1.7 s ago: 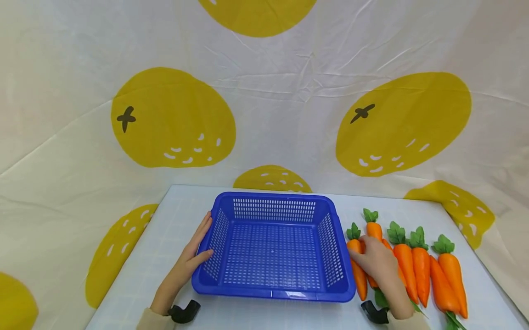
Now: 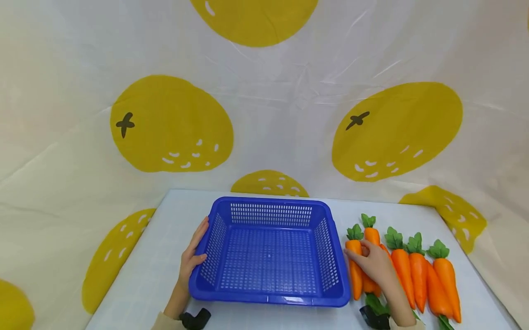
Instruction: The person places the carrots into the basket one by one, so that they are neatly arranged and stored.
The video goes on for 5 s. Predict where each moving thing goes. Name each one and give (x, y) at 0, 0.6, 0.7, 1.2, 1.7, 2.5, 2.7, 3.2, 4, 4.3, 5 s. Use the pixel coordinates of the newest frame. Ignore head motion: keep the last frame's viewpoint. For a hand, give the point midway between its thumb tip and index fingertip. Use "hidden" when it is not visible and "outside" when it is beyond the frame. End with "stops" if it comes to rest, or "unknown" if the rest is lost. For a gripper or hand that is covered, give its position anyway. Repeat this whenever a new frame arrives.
orange toy carrot with green leaves: (355, 262) (361, 256) (362, 255) (366, 245) (351, 220) (277, 199) (261, 202) (236, 225) (236, 251) (236, 253) (225, 254)
right hand: (355, 249) (365, 241) (367, 239) (365, 227) (348, 204) (275, 183) (258, 187) (230, 214) (231, 244) stops

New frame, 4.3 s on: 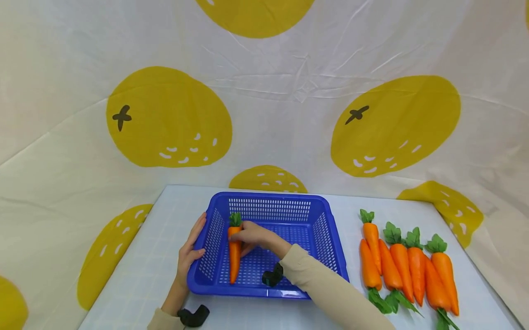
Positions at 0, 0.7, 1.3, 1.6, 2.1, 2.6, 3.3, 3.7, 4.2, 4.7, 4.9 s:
orange toy carrot with green leaves: (235, 248) (224, 250) stops
right hand: (229, 243) (226, 242) (231, 230) (238, 217) (282, 213) (356, 219) (375, 241) (375, 251) (368, 256) (356, 258) (356, 257)

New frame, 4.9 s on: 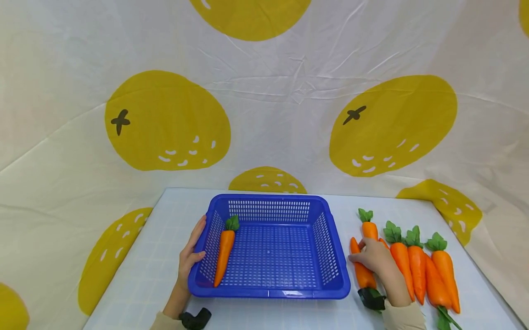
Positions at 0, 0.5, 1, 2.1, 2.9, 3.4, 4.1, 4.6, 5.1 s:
orange toy carrot with green leaves: (364, 269) (367, 260) (367, 248) (370, 235) (329, 204) (292, 198) (252, 216) (243, 233) (242, 242)
right hand: (356, 256) (365, 243) (369, 230) (377, 215) (329, 185) (289, 179) (245, 198) (236, 218) (235, 227)

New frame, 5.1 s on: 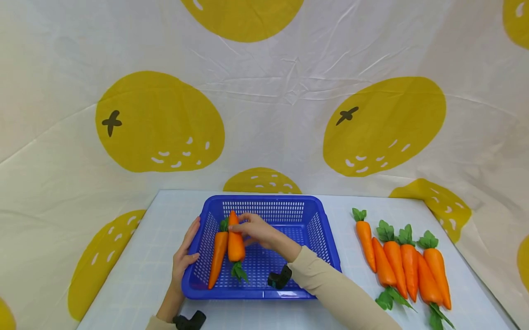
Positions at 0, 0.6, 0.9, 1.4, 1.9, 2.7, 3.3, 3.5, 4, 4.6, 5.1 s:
orange toy carrot with green leaves: (236, 244) (238, 248) (240, 252) (243, 256) (245, 258) (243, 259) stops
right hand: (229, 228) (232, 233) (233, 237) (236, 243) (237, 246) (237, 248) (237, 247) (236, 248) (236, 252) stops

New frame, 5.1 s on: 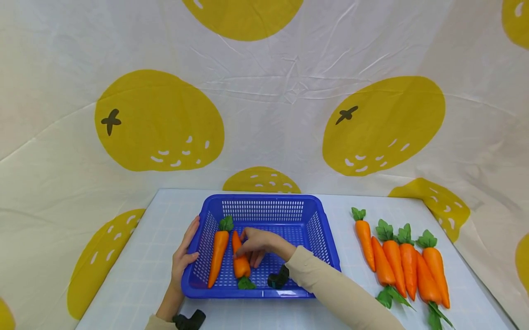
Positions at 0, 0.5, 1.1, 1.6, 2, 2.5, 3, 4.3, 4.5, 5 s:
right hand: (236, 253) (237, 249) (236, 254) (234, 249) (231, 252) (235, 244) (237, 232) (295, 175) (318, 172) (350, 186)

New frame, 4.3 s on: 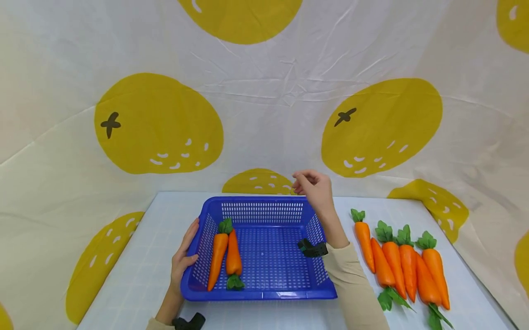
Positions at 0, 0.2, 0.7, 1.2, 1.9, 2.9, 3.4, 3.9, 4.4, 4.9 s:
orange toy carrot with green leaves: (365, 241) (365, 241) (365, 241) (365, 241) (364, 241) (363, 239) (365, 234) (365, 226) (356, 218) (329, 203)
right hand: (294, 176) (316, 173) (349, 187) (368, 205) (367, 218) (363, 223) (366, 216) (371, 208) (366, 200) (336, 184)

